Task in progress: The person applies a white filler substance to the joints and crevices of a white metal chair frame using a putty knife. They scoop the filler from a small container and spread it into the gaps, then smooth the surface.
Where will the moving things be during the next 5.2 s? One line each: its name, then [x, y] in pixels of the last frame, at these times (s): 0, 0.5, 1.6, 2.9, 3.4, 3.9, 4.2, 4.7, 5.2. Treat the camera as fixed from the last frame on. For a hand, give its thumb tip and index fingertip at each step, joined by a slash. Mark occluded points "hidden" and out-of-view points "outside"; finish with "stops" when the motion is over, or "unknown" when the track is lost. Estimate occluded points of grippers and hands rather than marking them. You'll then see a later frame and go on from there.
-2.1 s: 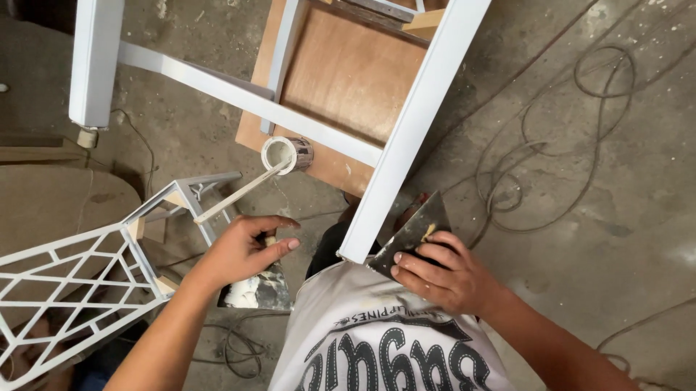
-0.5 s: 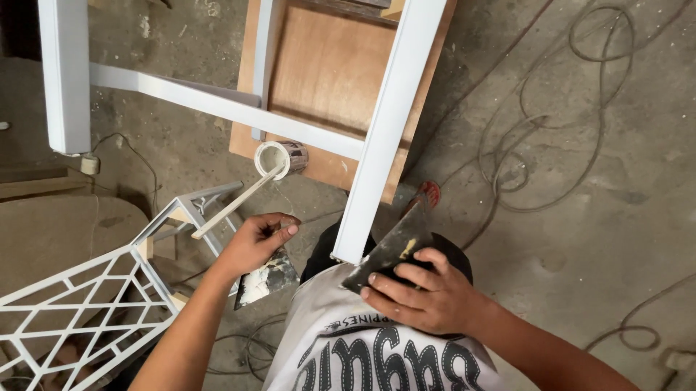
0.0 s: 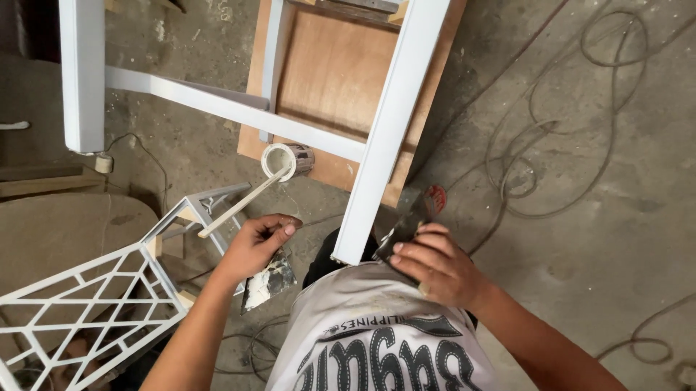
wide putty knife with worn handle, loaded with filler: [269, 278] [292, 288] [323, 116] [238, 241] [261, 272] hidden hidden hidden hidden
dark putty knife with light wooden grip: [405, 231] [533, 163] outside [590, 96] [632, 196] outside outside outside outside
left hand: [294, 224]/[302, 225] [299, 229]/[316, 226] [395, 49]/outside [195, 228]/[232, 212] [239, 262]/[267, 258] unknown
right hand: [408, 271]/[392, 258] [543, 172]/[567, 184] outside [595, 104]/[614, 107] [636, 203]/[663, 209] outside outside outside/[690, 46] outside

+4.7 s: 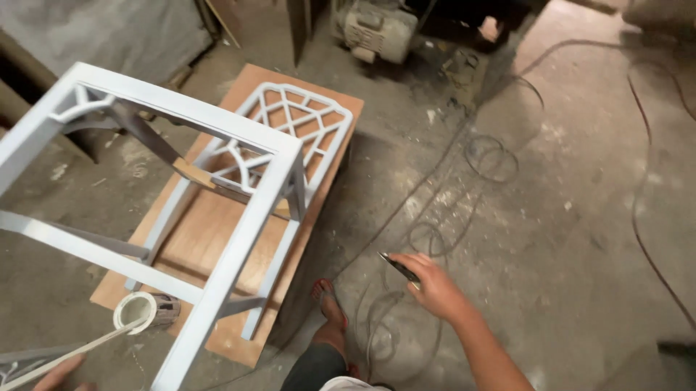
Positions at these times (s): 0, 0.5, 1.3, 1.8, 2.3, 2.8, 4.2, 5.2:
wide putty knife with worn handle, loaded with filler: hidden hidden [290, 240] [326, 219] [322, 213] [320, 212] [276, 149] [302, 204]
dark putty knife with light wooden grip: [402, 269] [404, 144] [304, 112] [298, 107] [301, 110] [294, 109] [300, 95] [283, 102]
right hand: [414, 285]/[392, 258] [417, 158]/[390, 136] [335, 121]/[295, 118] [320, 123]/[292, 138] [323, 123]/[293, 139] [319, 125]/[285, 142] [330, 108]/[297, 118] [304, 116]/[276, 131]

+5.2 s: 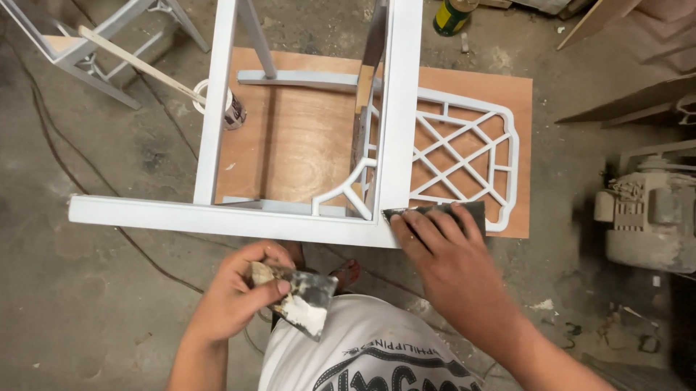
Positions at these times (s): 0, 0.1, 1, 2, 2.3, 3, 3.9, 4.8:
wide putty knife with worn handle, loaded with filler: [298, 298] [306, 300] [307, 291] [306, 280] [307, 282] [305, 277] [223, 202] [213, 203]
dark putty knife with light wooden grip: [443, 219] [440, 225] [432, 236] [455, 241] [443, 193] [413, 166] [408, 210] [406, 252]
left hand: [290, 281]/[289, 274] [299, 286]/[298, 281] [302, 273]/[314, 249] [299, 265]/[313, 245] [300, 266]/[313, 245] [303, 264]/[314, 246] [207, 197]/[197, 194] [202, 201]/[192, 196]
right hand: [431, 253]/[396, 222] [425, 259]/[393, 227] [424, 271]/[384, 240] [451, 275]/[402, 246] [462, 244]/[398, 220] [438, 219]/[386, 221] [392, 234]/[375, 196] [354, 274]/[364, 274]

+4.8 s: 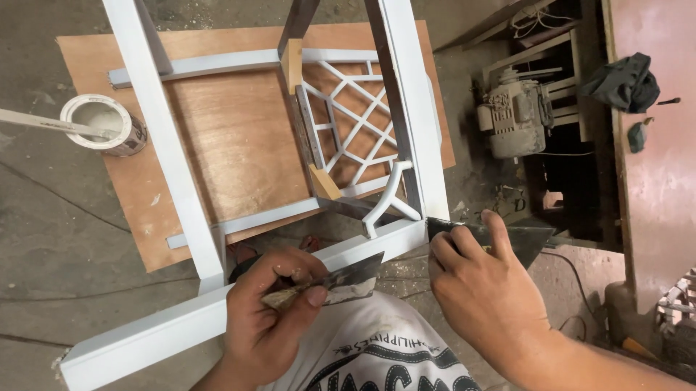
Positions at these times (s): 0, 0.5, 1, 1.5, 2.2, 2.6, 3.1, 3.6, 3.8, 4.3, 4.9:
wide putty knife with worn handle, loaded with filler: [335, 285] [330, 288] [405, 272] [322, 265] [300, 276] [246, 271] [293, 250] [444, 197] [458, 173] [462, 190] [486, 119]
dark putty knife with light wooden grip: [487, 241] [483, 217] [486, 233] [473, 213] [520, 230] [516, 233] [514, 147] [460, 110] [447, 108] [450, 101] [523, 66]
left hand: [319, 287]/[305, 287] [310, 288]/[295, 288] [387, 247]/[390, 213] [305, 252]/[290, 220] [269, 273]/[275, 234] [220, 270]/[204, 228] [277, 258]/[258, 221] [435, 144]/[401, 125] [472, 109]/[420, 68] [481, 123]/[424, 103] [481, 102]/[479, 106]
right hand: [448, 277]/[449, 271] [500, 242]/[480, 215] [478, 272]/[458, 245] [483, 241]/[446, 214] [536, 269]/[512, 209] [521, 237]/[541, 252] [516, 153]/[532, 164] [466, 114]/[480, 115] [453, 110]/[468, 110] [457, 104]/[467, 100] [542, 97]/[511, 105]

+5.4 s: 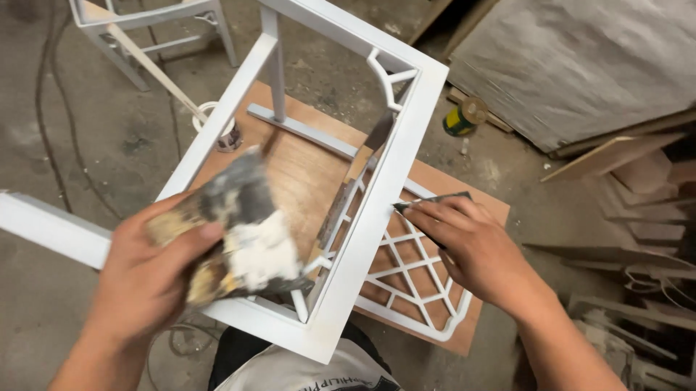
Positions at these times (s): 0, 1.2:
wide putty knife with worn handle, loaded with filler: [234, 234] [165, 281]
left hand: [223, 229]/[228, 220] [143, 274]/[148, 256]

